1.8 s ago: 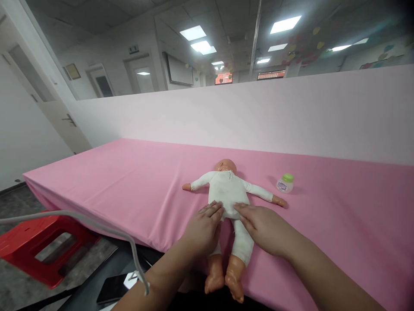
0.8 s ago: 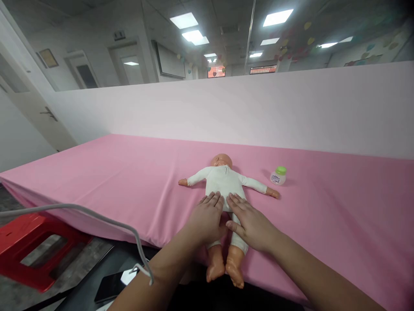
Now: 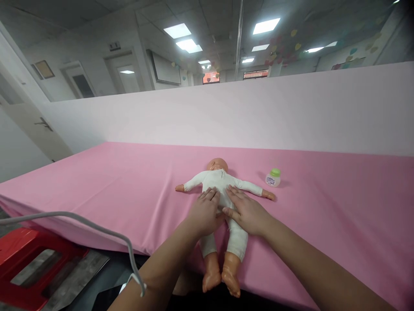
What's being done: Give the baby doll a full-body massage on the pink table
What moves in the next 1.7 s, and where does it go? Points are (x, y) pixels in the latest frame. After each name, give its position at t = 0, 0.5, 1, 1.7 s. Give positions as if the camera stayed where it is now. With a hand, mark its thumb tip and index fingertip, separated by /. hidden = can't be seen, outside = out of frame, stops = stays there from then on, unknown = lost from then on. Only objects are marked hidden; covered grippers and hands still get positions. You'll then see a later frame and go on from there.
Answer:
left hand: (225, 213)/(221, 193) (224, 212)/(220, 192) (221, 199)/(222, 188) (223, 185)/(220, 175)
right hand: (223, 209)/(224, 189) (221, 208)/(224, 190) (220, 199)/(223, 185) (223, 183)/(224, 174)

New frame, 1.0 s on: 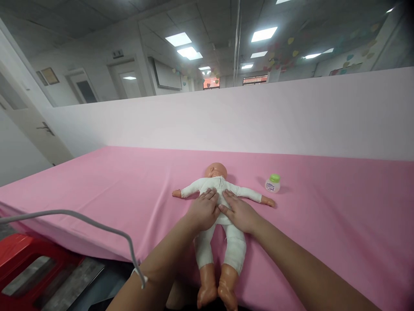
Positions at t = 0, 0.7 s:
left hand: (220, 207)/(221, 194) (221, 191)/(219, 181)
right hand: (219, 206)/(222, 192) (222, 190)/(223, 180)

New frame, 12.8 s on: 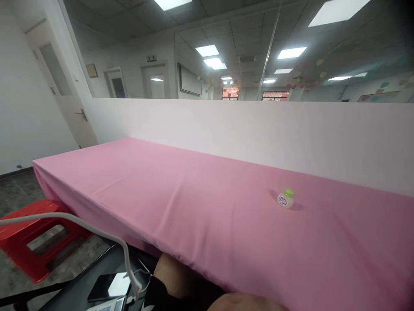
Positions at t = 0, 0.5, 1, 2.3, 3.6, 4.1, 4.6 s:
baby doll in white outfit: hidden hidden (252, 228) (239, 216) stops

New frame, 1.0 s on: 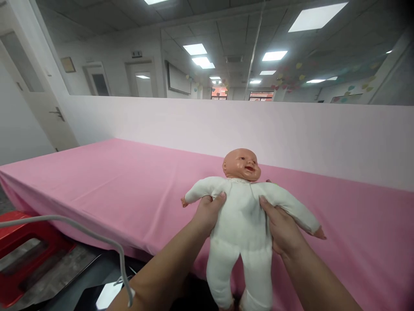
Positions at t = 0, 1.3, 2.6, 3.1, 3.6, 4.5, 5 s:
baby doll in white outfit: (241, 225) (230, 213) stops
left hand: (226, 191)/(226, 195) (218, 196)/(211, 205) (219, 167)/(221, 171) (227, 171)/(224, 171) (226, 172)/(224, 172) (229, 174)/(223, 173) (224, 173)/(222, 172)
right hand: (258, 194)/(254, 188) (240, 197)/(239, 201) (236, 170)/(230, 172) (233, 171)/(233, 169) (233, 172)/(232, 170) (229, 175)/(232, 171) (235, 176)/(234, 170)

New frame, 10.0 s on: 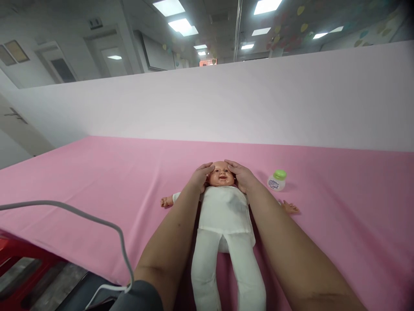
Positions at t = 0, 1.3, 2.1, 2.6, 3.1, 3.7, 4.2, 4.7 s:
left hand: (216, 166)/(213, 164) (218, 165)/(216, 165) (215, 168)/(215, 163) (216, 168)/(213, 161) (224, 183)/(212, 164) (222, 183)/(211, 164) (217, 178)/(212, 164) (223, 183)/(210, 165)
right hand: (226, 167)/(225, 161) (225, 164)/(225, 161) (228, 170)/(227, 161) (227, 163)/(227, 158) (223, 184)/(229, 164) (225, 183)/(228, 164) (230, 175)/(226, 167) (224, 182)/(228, 165)

